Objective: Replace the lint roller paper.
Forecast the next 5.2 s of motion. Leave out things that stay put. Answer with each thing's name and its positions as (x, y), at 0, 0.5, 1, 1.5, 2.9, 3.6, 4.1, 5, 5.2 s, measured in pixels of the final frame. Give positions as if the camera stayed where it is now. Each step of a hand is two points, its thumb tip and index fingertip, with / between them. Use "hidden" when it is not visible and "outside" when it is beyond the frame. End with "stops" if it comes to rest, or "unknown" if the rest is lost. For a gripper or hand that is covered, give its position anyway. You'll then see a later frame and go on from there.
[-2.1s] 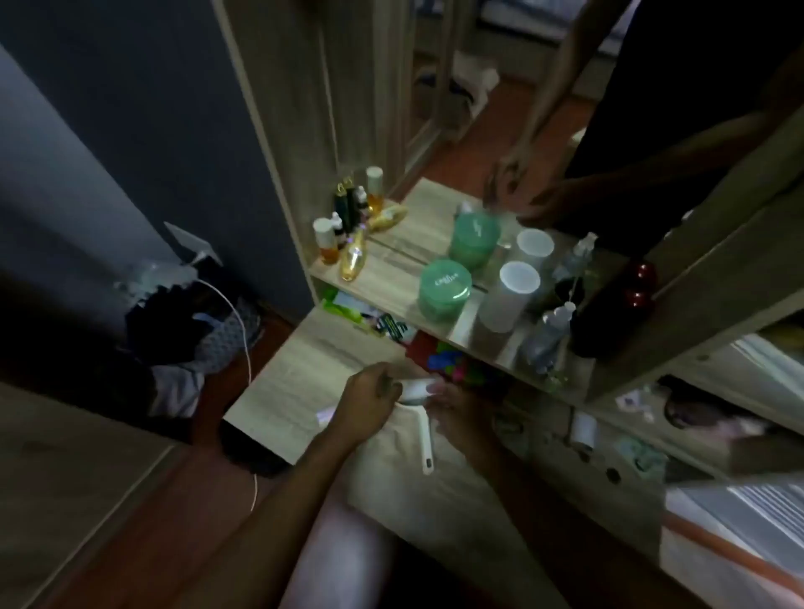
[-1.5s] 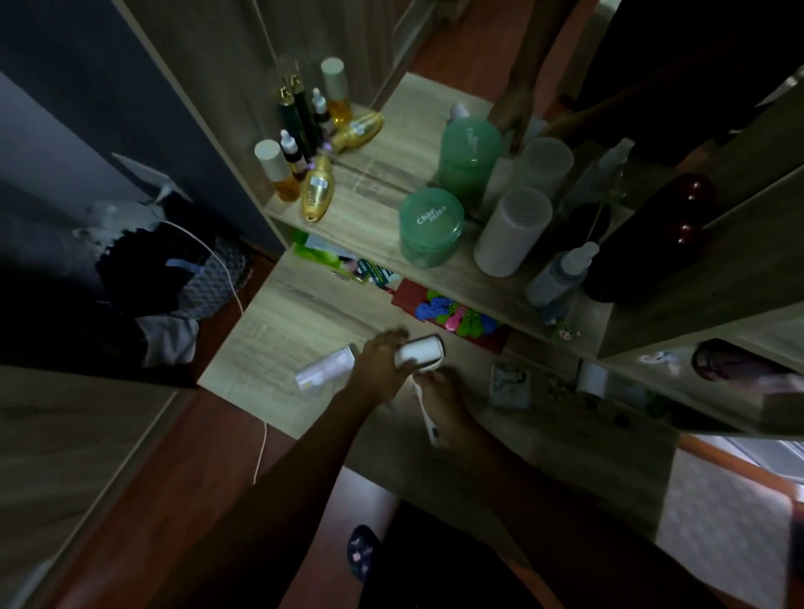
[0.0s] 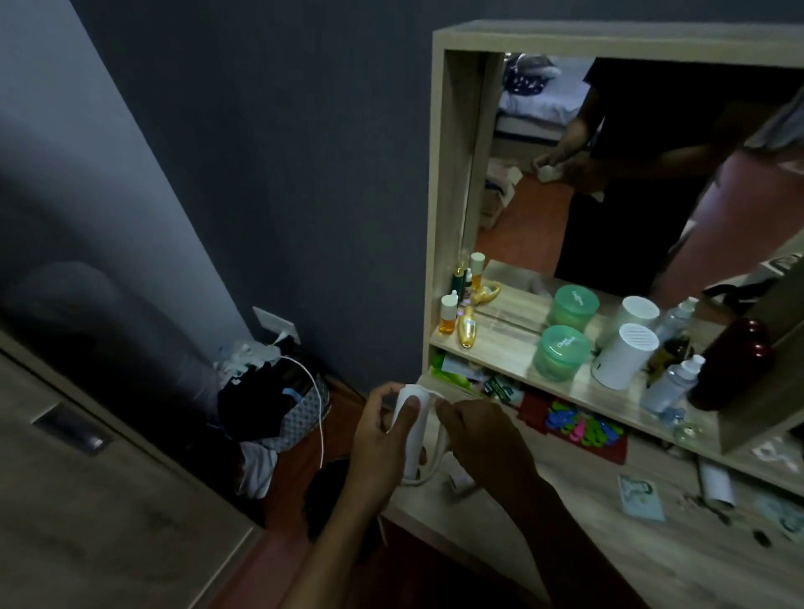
white lint roller handle: (445, 442) (428, 454) (435, 426) (441, 428) (567, 425) (616, 392) stops
plain white used roll: (411, 431) (402, 445) (396, 409) (390, 410) (506, 426) (514, 445) (505, 451) (478, 420) (484, 406)
left hand: (413, 402)/(412, 392) (405, 410)/(409, 405) (398, 377)/(394, 368) (384, 377)/(385, 375) (504, 400)/(499, 400) (519, 420)/(516, 418) (507, 425)/(510, 423) (474, 396)/(467, 399) (482, 387)/(472, 383)
right hand: (437, 399)/(448, 434) (427, 406)/(437, 448) (434, 440)/(440, 413) (441, 400)/(443, 424) (545, 448)/(541, 463) (525, 419)/(516, 416) (515, 426)/(511, 427) (504, 449)/(493, 450) (512, 426)/(499, 435)

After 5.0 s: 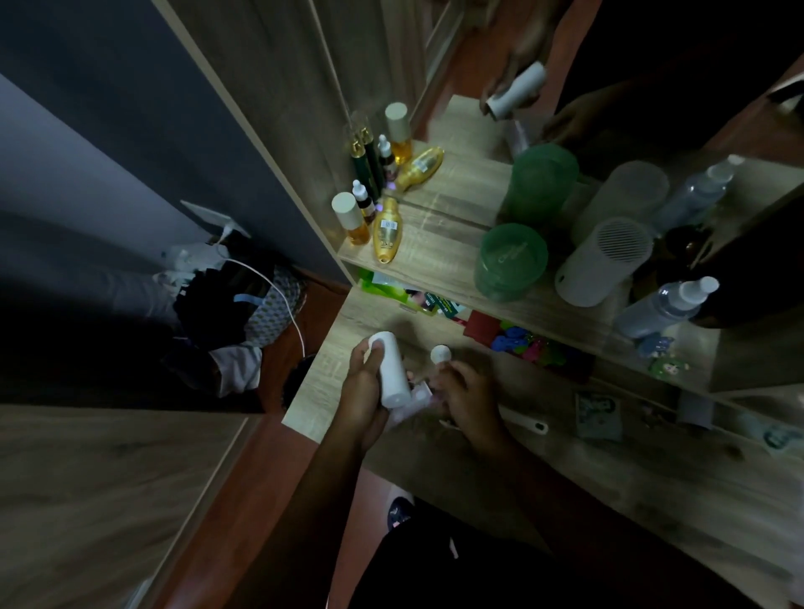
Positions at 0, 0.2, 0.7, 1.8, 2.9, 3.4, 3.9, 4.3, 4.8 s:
plain white used roll: (389, 369) (392, 357) (404, 349) (409, 347) (416, 343) (416, 340) (408, 340) (407, 341) (441, 336)
round white end cap: hidden hidden hidden hidden (446, 368) (448, 363) (447, 360) (449, 365) (477, 387)
left hand: (380, 343)/(380, 339) (386, 334)/(381, 323) (397, 335)/(386, 320) (397, 335)/(382, 327) (411, 322)/(392, 324) (414, 316)/(394, 321) (407, 318)/(387, 323) (408, 322)/(389, 333) (435, 346)/(443, 327)
right hand: (428, 394)/(414, 397) (426, 382)/(411, 392) (429, 379)/(427, 369) (424, 385)/(444, 358) (428, 376)/(441, 356) (433, 370)/(440, 356) (435, 370)/(438, 349) (443, 386)/(451, 353) (471, 390)/(472, 376)

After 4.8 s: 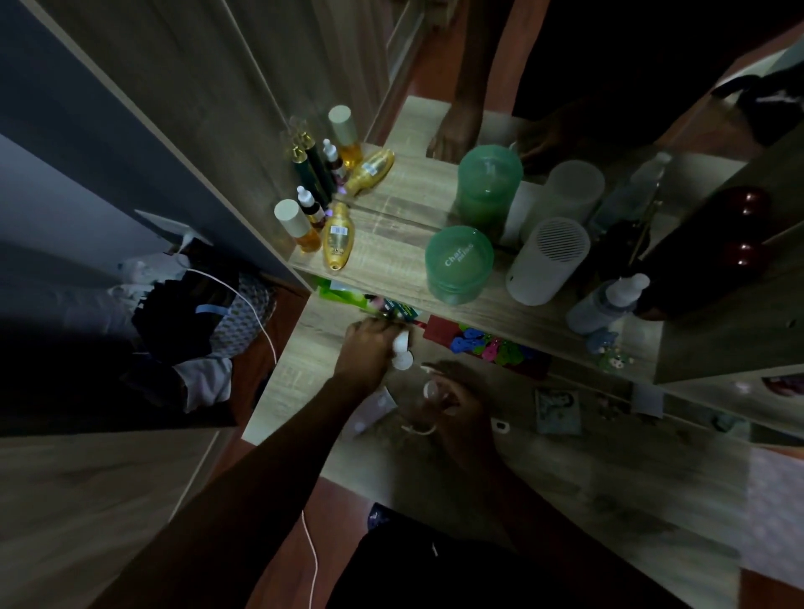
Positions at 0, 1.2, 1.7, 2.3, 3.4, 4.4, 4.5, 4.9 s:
plain white used roll: (398, 340) (375, 338) stops
lint roller refill roll: (372, 411) (365, 411) (279, 459) (134, 601) (263, 430) (267, 419) stops
round white end cap: (402, 360) (402, 360) hidden hidden (395, 362) (383, 395) (383, 398) (358, 398)
round white end cap: (435, 390) (416, 396) (358, 387) (262, 405) hidden hidden hidden hidden
left hand: (393, 350)/(402, 330) (375, 417)/(361, 403) (324, 431)/(314, 389) (266, 484)/(228, 419) (283, 399)/(274, 384) (281, 399)/(270, 399) (283, 400)/(270, 399) (279, 396)/(271, 391)
right hand: (428, 394)/(429, 380) (413, 402)/(413, 394) (357, 381)/(339, 371) (286, 418)/(262, 392) (395, 390)/(391, 371) (388, 407)/(386, 383) (388, 412)/(384, 382) (370, 403)/(366, 393)

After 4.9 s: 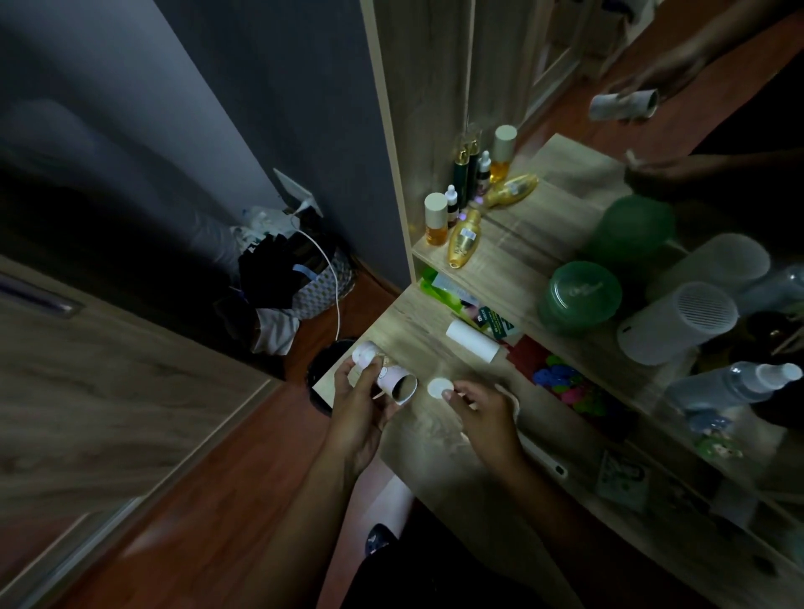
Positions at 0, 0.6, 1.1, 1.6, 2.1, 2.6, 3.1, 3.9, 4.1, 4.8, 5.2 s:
white lint roller handle: (519, 433) (519, 433) (519, 433) (519, 433) (519, 433) (519, 433) (510, 427) (485, 390) (484, 378) (505, 390) (530, 394)
lint roller refill roll: (384, 373) (407, 354) (393, 350) (381, 355) (396, 352) (418, 345) (431, 353) (406, 343) (412, 348) (443, 364) (466, 377)
round white end cap: (440, 388) (435, 381) (411, 385) (400, 400) (409, 401) hidden hidden hidden hidden hidden hidden
left hand: (382, 358)/(370, 353) (403, 339)/(391, 327) (388, 339)/(382, 322) (382, 349)/(368, 316) (401, 349)/(389, 312) (428, 346)/(409, 306) (442, 357)/(421, 312) (412, 340)/(402, 303) (418, 345)/(408, 302) (449, 368)/(441, 311) (475, 382)/(469, 318)
right hand: (448, 397)/(446, 387) (446, 383)/(447, 367) (422, 381)/(431, 374) (411, 400)/(417, 399) (414, 394)/(431, 403) (463, 392)/(467, 392) (498, 429)/(534, 401) (474, 355)/(485, 353) (478, 340)/(475, 328) (495, 338)/(494, 338) (523, 338)/(522, 336)

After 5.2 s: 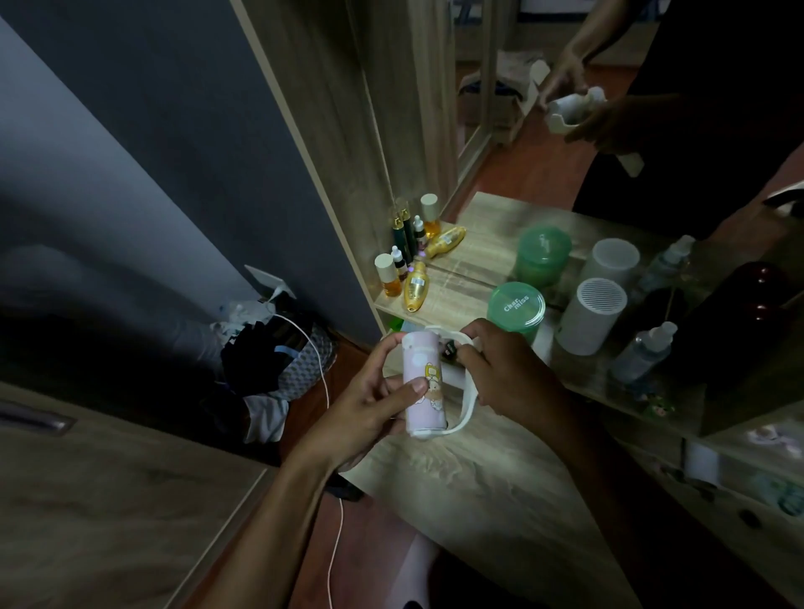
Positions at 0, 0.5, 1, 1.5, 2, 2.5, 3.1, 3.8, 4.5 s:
white lint roller handle: (471, 382) (498, 357) (516, 322) (524, 340) (503, 349) (484, 360) (446, 362) (180, 552) hidden
lint roller refill roll: (423, 383) (435, 374) (440, 366) (444, 372) (438, 370) (440, 374) (429, 365) (379, 375) (232, 464)
left hand: (429, 383)/(417, 337) (435, 379)/(424, 320) (437, 378)/(426, 302) (440, 382)/(429, 306) (440, 374)/(422, 312) (427, 370)/(448, 366) (436, 372)/(443, 359) (361, 390)/(353, 360) (223, 465)/(224, 453)
right hand: (461, 343)/(462, 343) (464, 331)/(465, 330) (471, 331)/(471, 315) (477, 330)/(470, 314) (472, 323)/(461, 318) (484, 373)/(464, 323) (468, 367)/(459, 311) (420, 389)/(405, 325) (264, 482)/(257, 407)

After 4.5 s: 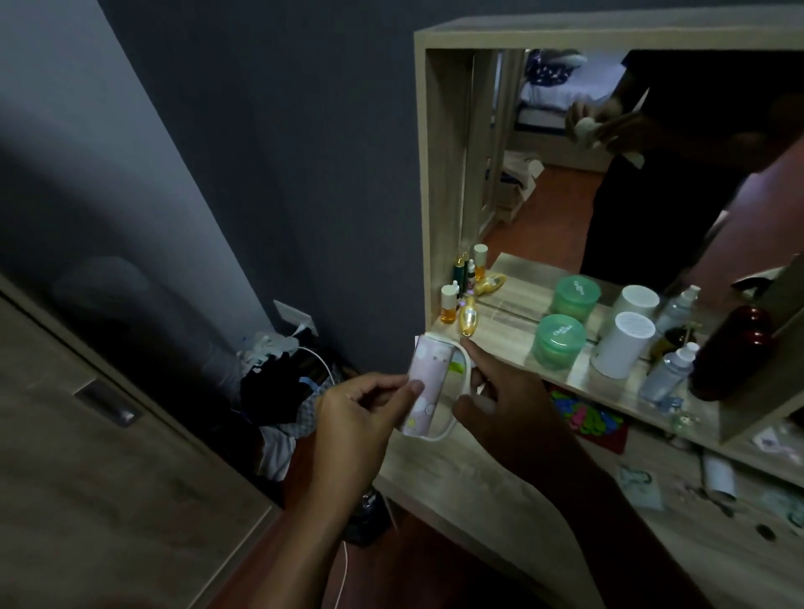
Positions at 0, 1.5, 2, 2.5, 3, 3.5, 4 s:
white lint roller handle: (467, 394) (432, 394) (447, 396) (481, 384) (519, 421) (520, 447) (515, 434)
lint roller refill roll: (426, 385) (395, 385) (406, 387) (441, 375) (496, 414) (500, 441) (493, 432)
pink patterned wrapper sheet: hidden hidden hidden (423, 361) (476, 393) (467, 393) (461, 395)
left hand: (417, 387)/(415, 380) (376, 379)/(386, 388) (380, 380)/(384, 388) (402, 361)/(408, 370) (457, 383)/(457, 396) (452, 389)/(452, 400) (442, 389)/(447, 397)
right hand: (457, 395)/(445, 346) (420, 396)/(419, 344) (439, 400)/(431, 369) (466, 386)/(467, 345) (512, 423)/(514, 396) (510, 439)/(512, 427) (498, 413)/(502, 409)

